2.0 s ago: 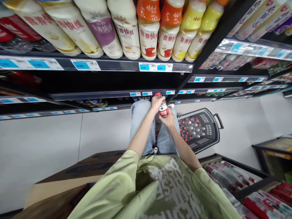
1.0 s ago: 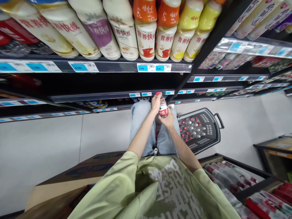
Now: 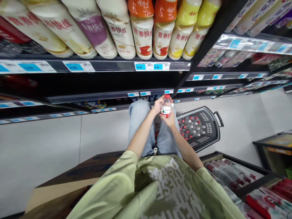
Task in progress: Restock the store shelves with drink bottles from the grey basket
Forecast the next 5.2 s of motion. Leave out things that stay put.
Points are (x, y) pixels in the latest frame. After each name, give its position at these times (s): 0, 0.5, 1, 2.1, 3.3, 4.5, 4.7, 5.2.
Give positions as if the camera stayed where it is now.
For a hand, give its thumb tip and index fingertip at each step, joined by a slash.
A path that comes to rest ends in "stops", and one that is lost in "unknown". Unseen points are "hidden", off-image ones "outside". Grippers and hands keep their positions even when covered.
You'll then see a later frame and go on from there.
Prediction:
small water bottle with red cap and red-white label: (166, 108) (167, 108) (167, 108) (163, 109) (163, 132) stops
right hand: (160, 114)/(165, 108) (161, 114)/(165, 108) (161, 114)/(165, 108) (158, 116)/(163, 111) (161, 141)/(167, 133) (158, 145)/(167, 131) stops

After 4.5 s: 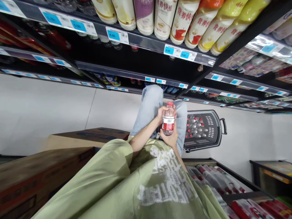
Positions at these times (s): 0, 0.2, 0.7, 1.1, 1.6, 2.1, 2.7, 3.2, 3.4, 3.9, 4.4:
right hand: (162, 129)/(173, 120) (163, 128)/(174, 119) (163, 128)/(173, 119) (165, 128)/(171, 120) (167, 127)/(172, 120) (172, 126)/(171, 120) (170, 126)/(171, 120) (171, 125)/(171, 120) stops

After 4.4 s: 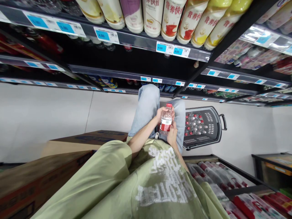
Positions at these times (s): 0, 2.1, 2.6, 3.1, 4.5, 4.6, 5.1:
small water bottle with red cap and red-white label: (167, 120) (175, 120) (172, 117) stops
right hand: (171, 125)/(168, 121) (180, 121)/(170, 124) (178, 117)/(170, 119) (175, 119)/(169, 119) stops

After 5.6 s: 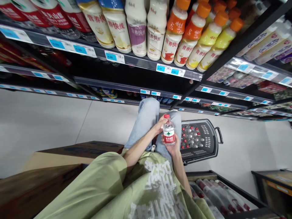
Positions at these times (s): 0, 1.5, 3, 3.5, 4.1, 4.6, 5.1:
small water bottle with red cap and red-white label: (169, 131) (178, 138) (187, 151) (184, 150) (187, 151) hidden hidden
left hand: (168, 120)/(167, 118) (180, 132)/(179, 135) (164, 128)/(162, 129) (163, 129)/(164, 130) (164, 132)/(165, 131) (163, 133)/(163, 132) (161, 135)/(162, 134)
right hand: (172, 131)/(166, 132) (188, 135)/(184, 139) (187, 152)/(188, 151) (183, 150)/(186, 150) (186, 147)/(185, 147) (179, 119)/(184, 116) (168, 117)/(177, 114)

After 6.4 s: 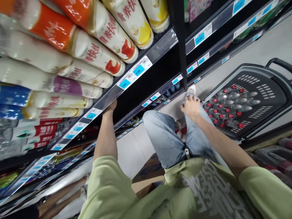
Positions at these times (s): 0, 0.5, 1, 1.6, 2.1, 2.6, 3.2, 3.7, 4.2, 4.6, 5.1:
small water bottle with red cap and red-white label: hidden hidden hidden (133, 116) (172, 128) (175, 135) (171, 145) (169, 144) (165, 145) (160, 135) (161, 137)
right hand: (183, 104)/(186, 100) (180, 105)/(183, 100) (177, 105)/(181, 100) (182, 110)/(183, 100) (176, 134)/(172, 126) (177, 143)/(176, 133) (176, 157)/(176, 146) (169, 160)/(170, 146) (168, 149)/(165, 143) (158, 137)/(157, 134) (160, 134)/(158, 136)

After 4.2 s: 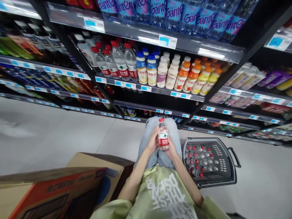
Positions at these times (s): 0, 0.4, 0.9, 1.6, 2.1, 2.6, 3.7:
right hand: (166, 137)/(161, 137) (161, 129)/(159, 129) (164, 128)/(158, 130) (163, 130)/(161, 130) stops

